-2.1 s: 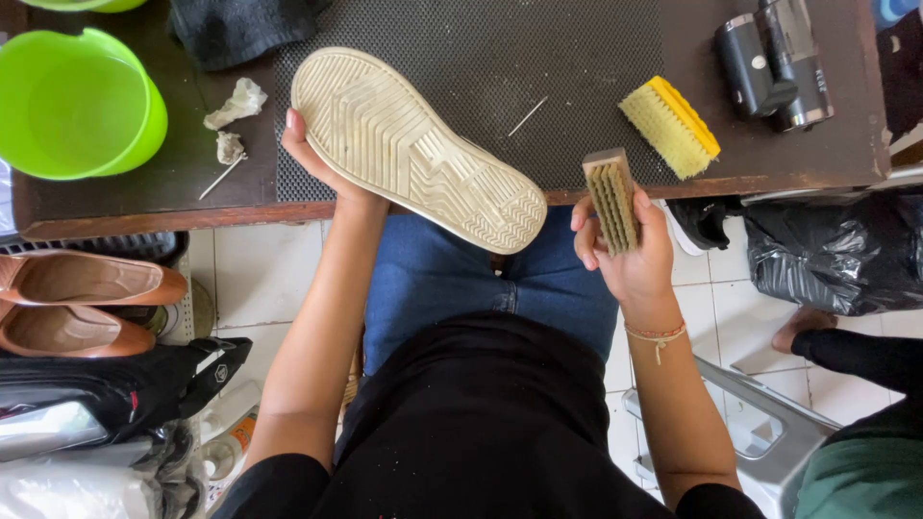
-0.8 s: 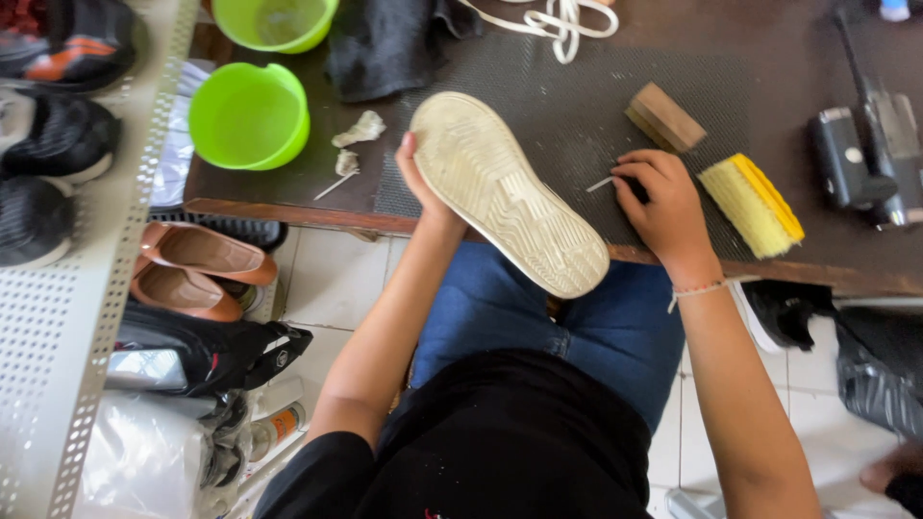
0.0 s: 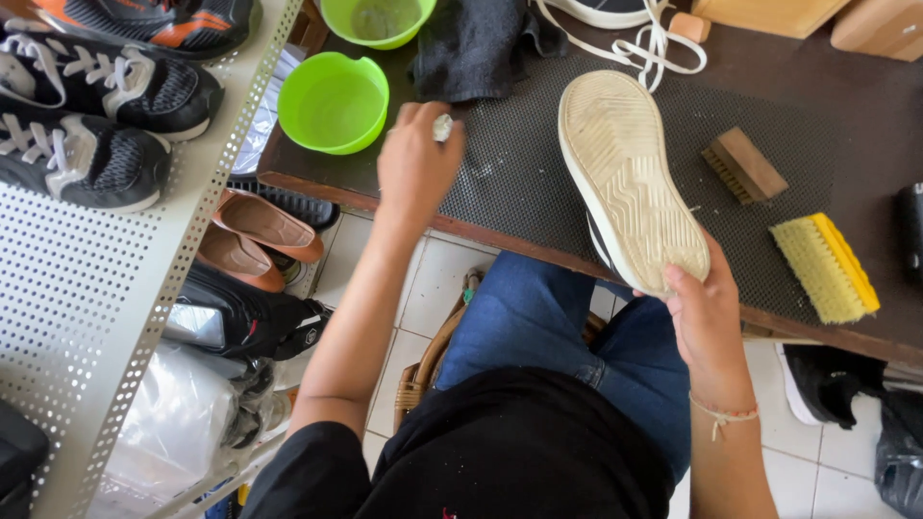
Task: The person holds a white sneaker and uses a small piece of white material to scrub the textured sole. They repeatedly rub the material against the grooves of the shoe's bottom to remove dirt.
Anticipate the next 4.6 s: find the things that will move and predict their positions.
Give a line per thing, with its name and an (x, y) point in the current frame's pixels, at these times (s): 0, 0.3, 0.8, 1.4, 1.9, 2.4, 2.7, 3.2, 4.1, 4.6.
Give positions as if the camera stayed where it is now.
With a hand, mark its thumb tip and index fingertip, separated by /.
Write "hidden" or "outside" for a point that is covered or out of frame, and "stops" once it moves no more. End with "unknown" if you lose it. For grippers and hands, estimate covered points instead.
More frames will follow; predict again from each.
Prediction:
sneaker with cream rubber sole: (632, 185) (602, 188) (601, 184) (591, 176) (591, 176) (629, 164) (663, 151) (689, 160) (670, 154) (666, 157)
small white tissue piece: (443, 128) (445, 122) (507, 122) (588, 191) (632, 214) (738, 228) (743, 242) (713, 263) (650, 237) (650, 224)
left hand: (459, 129)/(447, 114) (433, 140)/(426, 133) (507, 132)/(502, 112) (586, 213)/(575, 196) (510, 142)/(498, 124) (588, 102)/(568, 103) (623, 110)/(655, 114) (706, 101)/(717, 143) (681, 93)/(691, 107) (682, 94)/(689, 111)
right hand: (669, 266)/(684, 221) (639, 264)/(666, 215) (644, 253)/(675, 208) (586, 247)/(613, 204) (642, 214)/(638, 197) (750, 210)/(728, 220) (758, 224)/(744, 228) (721, 244)/(742, 228) (654, 213)/(654, 207) (650, 202)/(653, 195)

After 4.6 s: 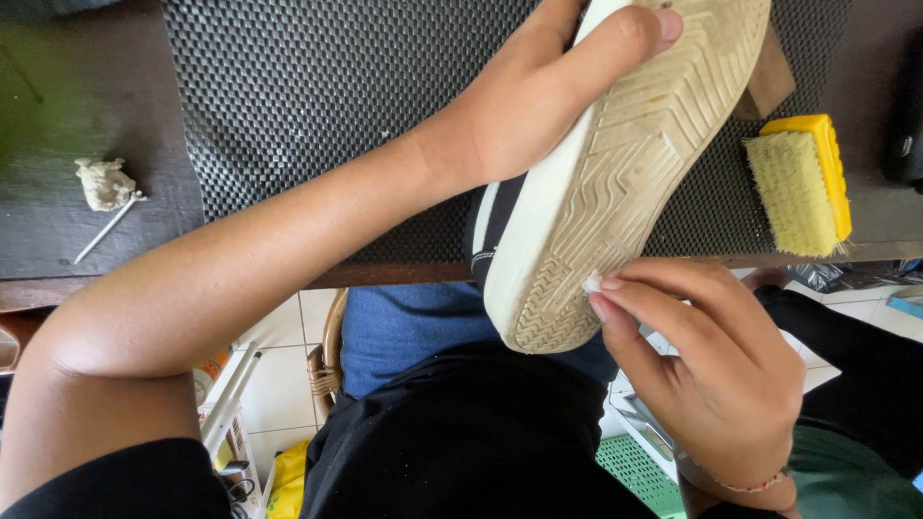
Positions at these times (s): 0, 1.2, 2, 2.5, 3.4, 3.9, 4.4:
small white tissue piece: (593, 284) (586, 280) (614, 250) (619, 239) (611, 268) (608, 291) (602, 298)
left hand: (668, 16)/(669, 16) (654, 24)/(650, 66) (649, 21)/(620, 72) (648, 26)/(619, 71) (648, 20)/(624, 54) (644, 19)/(617, 64) (642, 26)/(614, 69)
right hand: (597, 293)/(604, 287) (595, 294)/(593, 289) (625, 252)/(621, 250) (618, 241)/(631, 254) (613, 277)/(610, 271) (613, 301)/(610, 290) (618, 313)/(609, 306)

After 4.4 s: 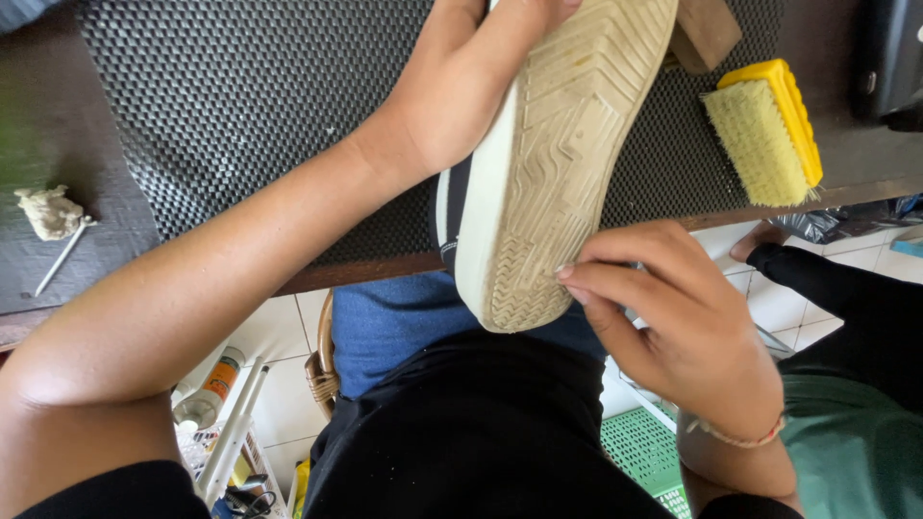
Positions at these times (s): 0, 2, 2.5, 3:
small white tissue piece: (562, 272) (571, 266) (601, 237) (595, 224)
right hand: (579, 286)/(571, 279) (579, 279)/(574, 287) (617, 241)/(607, 228) (603, 233)/(610, 220)

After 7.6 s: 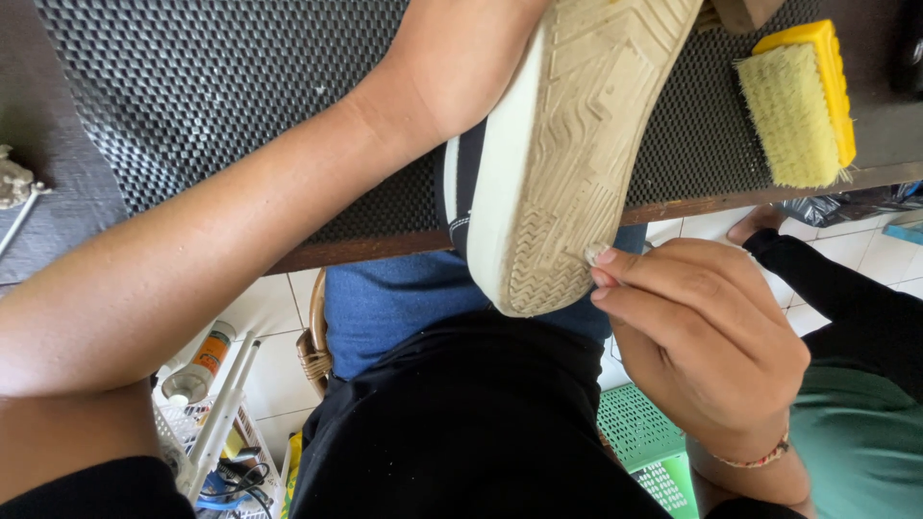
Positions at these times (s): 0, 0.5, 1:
small white tissue piece: (596, 254) (635, 255) (621, 239)
right hand: (598, 269)/(595, 290) (648, 260)/(691, 270) (614, 259)/(639, 235)

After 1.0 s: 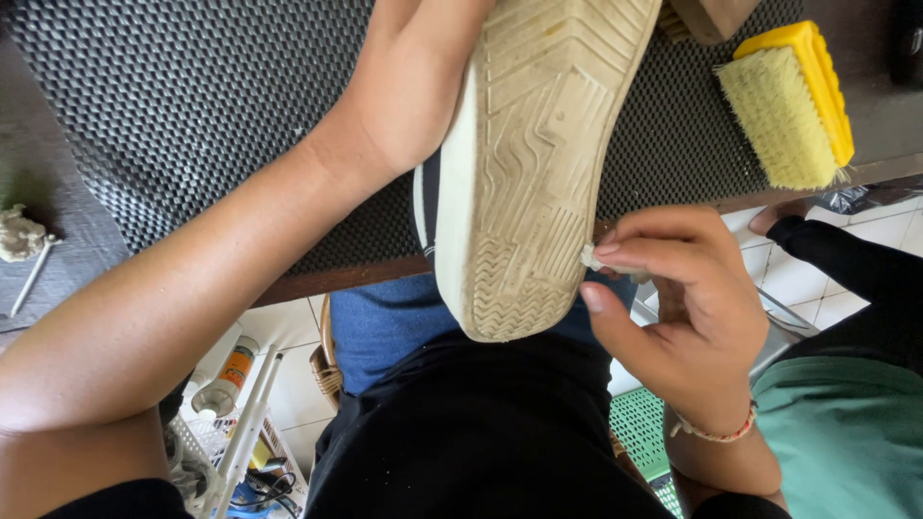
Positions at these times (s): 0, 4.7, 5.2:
small white tissue piece: (593, 257) (584, 275) (564, 303)
right hand: (588, 277)/(609, 253) (586, 279)/(584, 295) (558, 315)/(568, 327)

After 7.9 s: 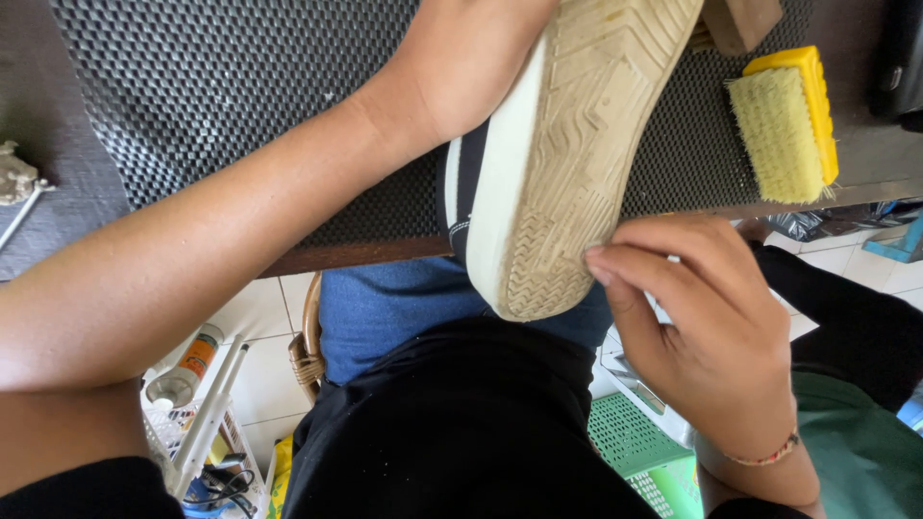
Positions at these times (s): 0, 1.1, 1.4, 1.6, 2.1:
small white tissue piece: (594, 248) (616, 271) (618, 256) (611, 271) (625, 244)
right hand: (605, 256)/(598, 251) (625, 285)/(618, 279) (631, 269)/(620, 267) (621, 284)/(612, 281) (635, 262)/(624, 257)

